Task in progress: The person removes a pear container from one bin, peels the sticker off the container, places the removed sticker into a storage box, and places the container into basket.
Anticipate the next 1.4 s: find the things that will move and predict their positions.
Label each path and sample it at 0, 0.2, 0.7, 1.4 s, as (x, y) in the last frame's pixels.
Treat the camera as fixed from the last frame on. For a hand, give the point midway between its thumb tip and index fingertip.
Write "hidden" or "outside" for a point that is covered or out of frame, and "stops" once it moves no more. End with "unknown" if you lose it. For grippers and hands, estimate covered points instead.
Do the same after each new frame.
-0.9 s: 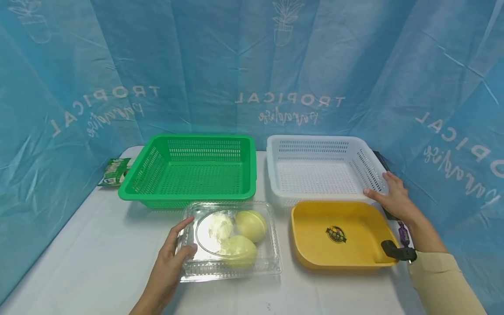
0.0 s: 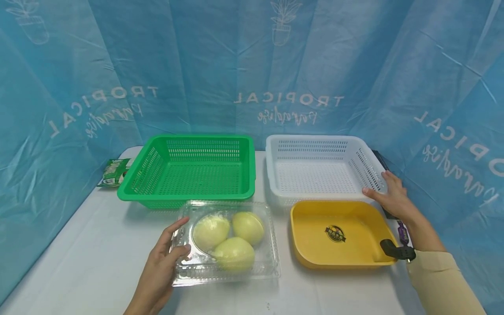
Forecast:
clear plastic container of pears: (226, 242) (228, 243) (232, 230) (255, 193)
left hand: (185, 230) (184, 229) (186, 216) (208, 181)

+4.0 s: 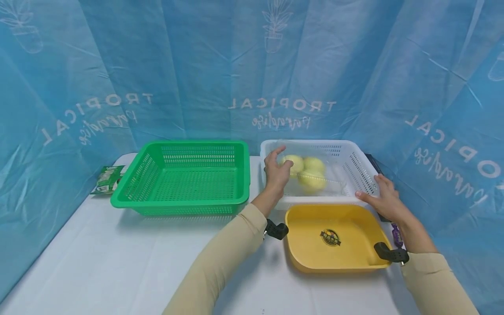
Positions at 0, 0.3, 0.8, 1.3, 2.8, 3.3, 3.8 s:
clear plastic container of pears: (310, 173) (310, 175) (313, 175) (319, 176) stops
left hand: (283, 154) (284, 155) (287, 159) (289, 163) (290, 166) (288, 170) (281, 176)

